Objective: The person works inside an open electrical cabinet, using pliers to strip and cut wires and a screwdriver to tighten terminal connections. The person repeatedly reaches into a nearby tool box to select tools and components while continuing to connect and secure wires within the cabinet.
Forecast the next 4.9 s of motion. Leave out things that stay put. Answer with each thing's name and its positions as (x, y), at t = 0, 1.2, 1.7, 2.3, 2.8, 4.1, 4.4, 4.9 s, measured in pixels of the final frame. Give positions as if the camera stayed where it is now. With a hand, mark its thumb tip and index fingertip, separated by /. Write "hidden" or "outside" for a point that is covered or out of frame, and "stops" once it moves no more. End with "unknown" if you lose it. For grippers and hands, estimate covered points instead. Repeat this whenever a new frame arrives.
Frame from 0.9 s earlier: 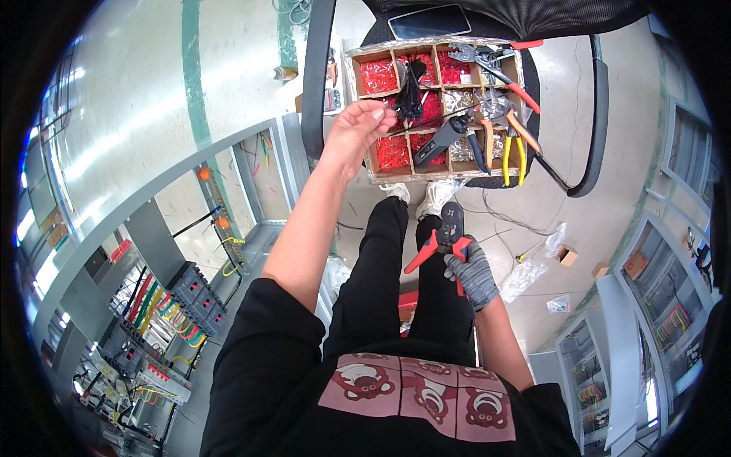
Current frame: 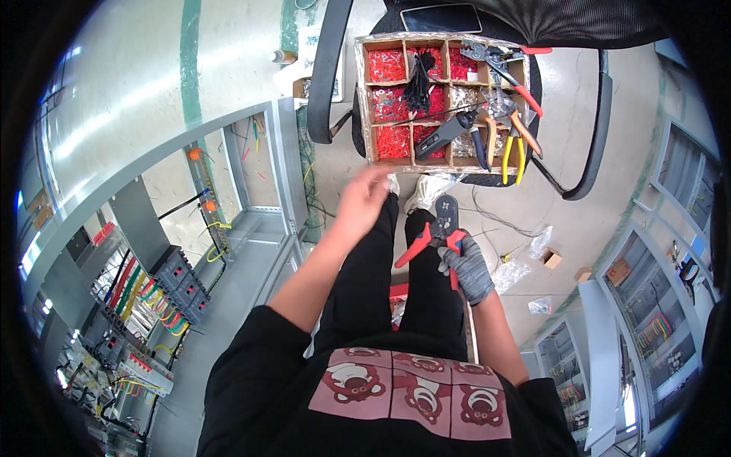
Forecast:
red-handled crimping pliers: (442, 233) (439, 195) (529, 128) (488, 84) stops
black smartphone in a light case: (441, 18) (441, 18) (441, 18) (441, 18) (441, 18) (435, 25) (438, 15) (485, 37)
left hand: (390, 186)/(392, 174) (411, 203)/(415, 196) (400, 179)/(404, 170) (390, 116)/(393, 106) (391, 107)/(390, 97) (394, 110)/(400, 109) (388, 105)/(390, 117) (363, 112)/(365, 144)
right hand: (440, 252)/(442, 239) (457, 215)/(451, 210) (533, 145)/(539, 139) (506, 74)/(516, 63) (516, 81)/(524, 43) (462, 35)/(449, 9) (457, 19)/(458, 3) (526, 62)/(518, 46)

